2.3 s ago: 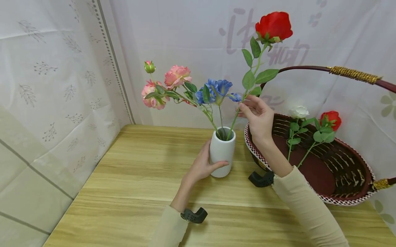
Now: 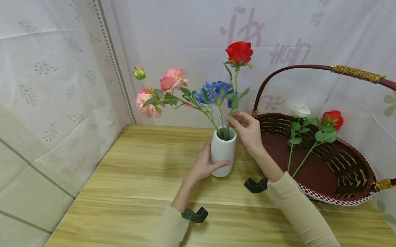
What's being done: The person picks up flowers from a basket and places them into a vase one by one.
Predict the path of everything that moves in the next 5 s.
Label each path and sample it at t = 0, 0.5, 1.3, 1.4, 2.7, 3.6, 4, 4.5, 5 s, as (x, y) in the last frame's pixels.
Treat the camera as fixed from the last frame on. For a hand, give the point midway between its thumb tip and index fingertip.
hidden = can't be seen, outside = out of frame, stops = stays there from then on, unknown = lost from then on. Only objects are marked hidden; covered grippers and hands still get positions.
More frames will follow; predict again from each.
right hand: (225, 117) (225, 119) (225, 123) (225, 123) (227, 126) (231, 128) (233, 131) (243, 132) (259, 128)

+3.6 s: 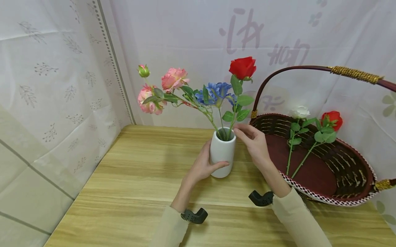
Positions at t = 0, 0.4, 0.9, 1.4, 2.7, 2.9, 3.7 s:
right hand: (231, 129) (233, 132) (243, 132) (259, 129) (297, 124) (306, 124) (317, 126)

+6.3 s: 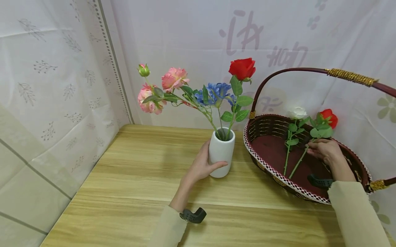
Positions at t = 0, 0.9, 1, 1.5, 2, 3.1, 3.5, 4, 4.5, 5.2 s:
red rose with leafy stem: hidden (320, 122) (321, 121) (323, 119) (318, 117) (308, 116) (300, 118) (293, 123) (288, 123) (284, 119)

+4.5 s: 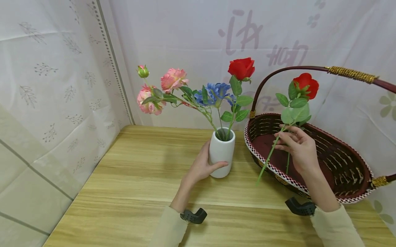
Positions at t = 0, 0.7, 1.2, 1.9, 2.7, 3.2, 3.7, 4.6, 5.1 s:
red rose with leafy stem: (287, 123) (283, 119) (283, 109) (287, 98) (298, 84) (305, 77) (300, 76) (282, 83) (274, 90)
right hand: (276, 130) (270, 130) (272, 122) (273, 111) (276, 98) (276, 93) (271, 93) (257, 102) (248, 111)

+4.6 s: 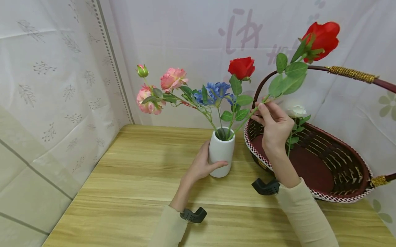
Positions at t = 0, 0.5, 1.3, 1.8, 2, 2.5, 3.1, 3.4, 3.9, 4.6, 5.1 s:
red rose with leafy stem: (283, 83) (274, 90) (265, 97) (261, 101) (261, 103) (256, 104) (252, 105) stops
right hand: (257, 102) (248, 111) (241, 116) (237, 122) (236, 124) (234, 126) (231, 128) (230, 129) (230, 130) (231, 130) (233, 130)

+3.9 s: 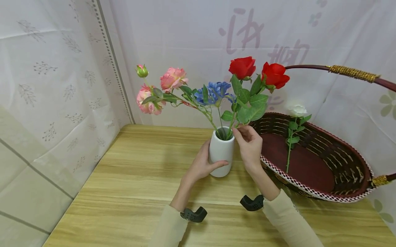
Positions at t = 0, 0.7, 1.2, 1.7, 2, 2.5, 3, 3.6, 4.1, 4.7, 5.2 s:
right hand: (230, 130) (231, 130) (233, 130) (237, 130) (240, 129) (247, 128) (255, 126) (265, 121) (279, 117) (288, 115) (294, 115)

